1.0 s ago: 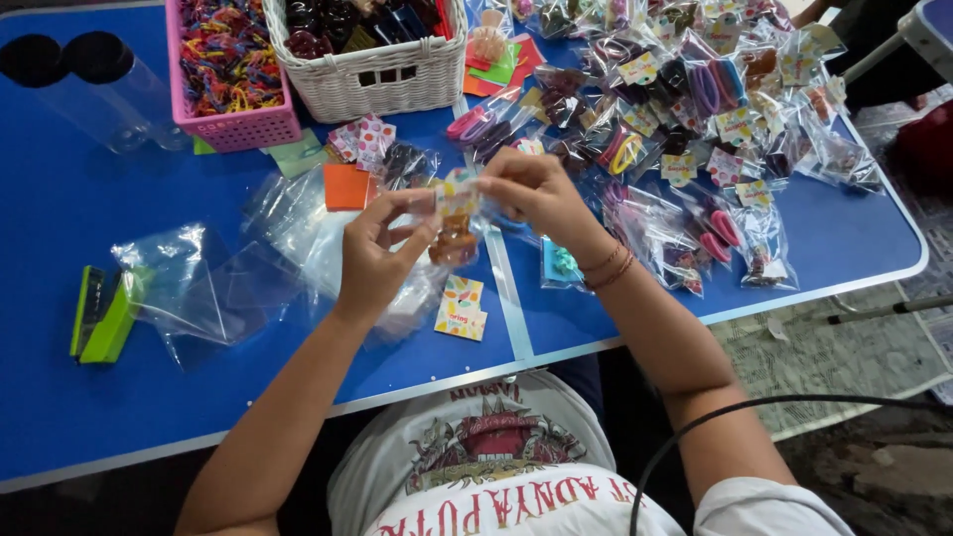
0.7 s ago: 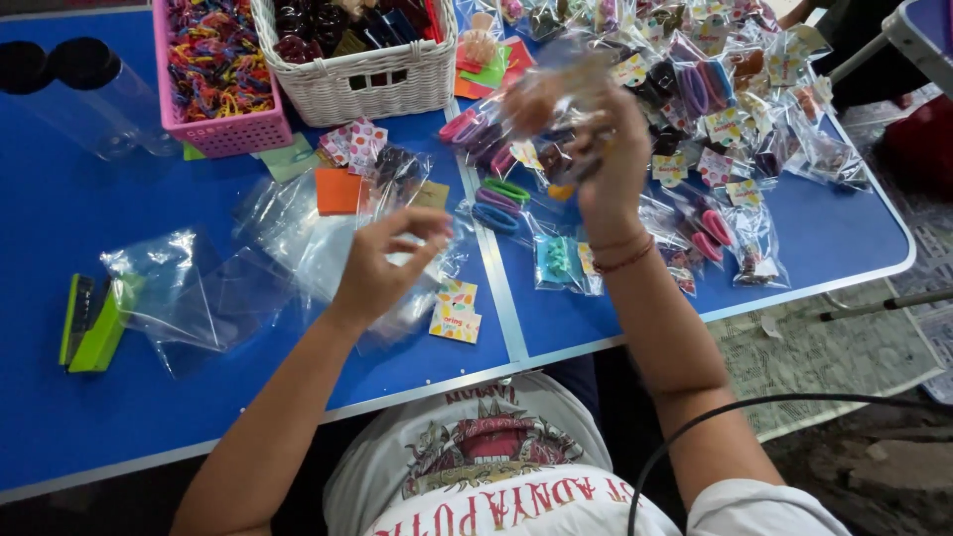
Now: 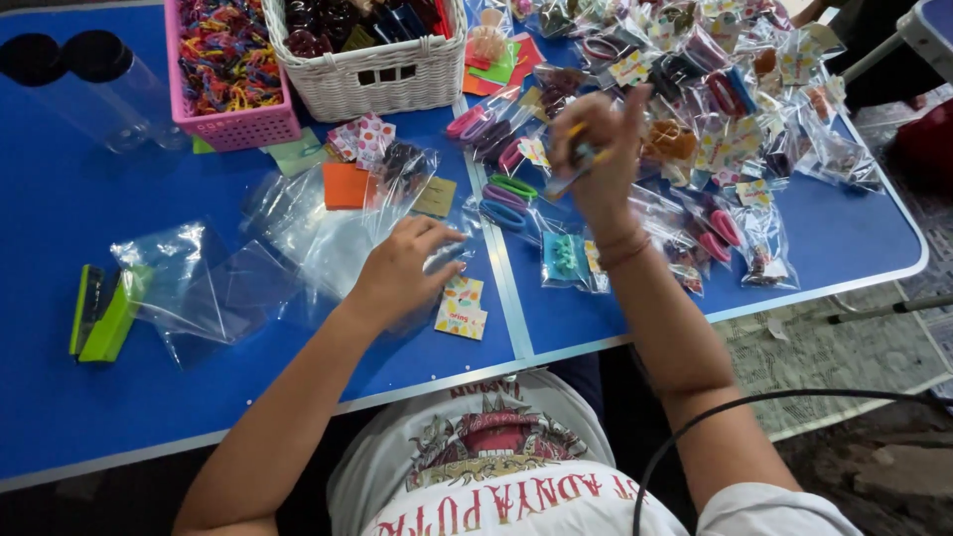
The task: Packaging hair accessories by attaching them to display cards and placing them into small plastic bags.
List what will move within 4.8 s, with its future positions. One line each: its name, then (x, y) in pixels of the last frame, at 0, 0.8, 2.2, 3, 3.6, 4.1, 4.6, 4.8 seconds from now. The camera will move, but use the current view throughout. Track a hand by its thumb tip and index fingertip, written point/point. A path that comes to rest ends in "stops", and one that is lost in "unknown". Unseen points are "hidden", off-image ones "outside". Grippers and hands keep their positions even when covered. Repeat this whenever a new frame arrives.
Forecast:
small yellow stapler: (575, 161) (490, 209) (502, 218) (527, 171) (530, 186) (517, 211) (548, 165) (537, 177)
clear bag of green, purple and blue hair ties: (506, 203) (506, 203) (506, 203) (506, 203) (495, 209) (457, 219) (462, 197) (457, 217)
colorful patterned header card: (462, 320) (462, 320) (440, 227) (436, 207) (421, 197) (431, 200) stops
left hand: (462, 267)/(460, 243) (456, 273)/(448, 259) (436, 221)/(438, 206) (438, 215)/(435, 201) (422, 207)/(438, 192) (464, 246)/(444, 190) (452, 239)/(439, 182) (465, 251)/(453, 194)
right hand: (636, 100)/(559, 142) (458, 188)/(442, 160) (465, 252)/(443, 218) (488, 193)/(488, 169) (513, 213)/(500, 186) (475, 211)/(461, 201) (486, 182)/(500, 126) (475, 198)/(485, 169)

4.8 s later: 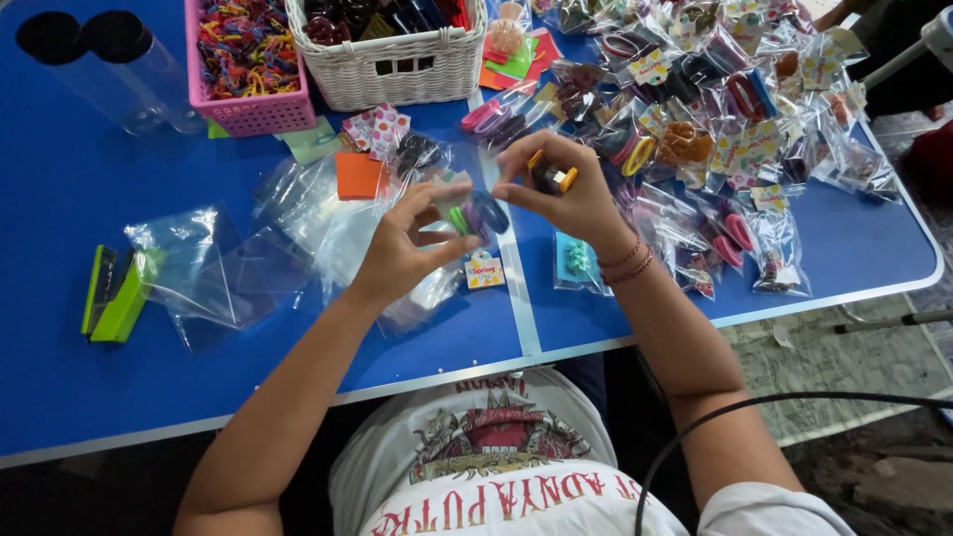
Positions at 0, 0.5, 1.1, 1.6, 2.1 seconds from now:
small yellow stapler: (552, 174) (538, 177) (535, 189) stops
clear bag of green, purple and blue hair ties: (475, 210) (459, 219) (460, 226) (464, 234) (464, 239)
left hand: (477, 245)/(467, 188) (467, 224)/(457, 183) (443, 203)/(449, 193) (457, 213)/(458, 204) (448, 207)/(450, 203)
right hand: (490, 193)/(501, 164) (488, 192)/(485, 162) (484, 210)/(485, 198) (482, 211)/(483, 202) (482, 209)/(479, 204)

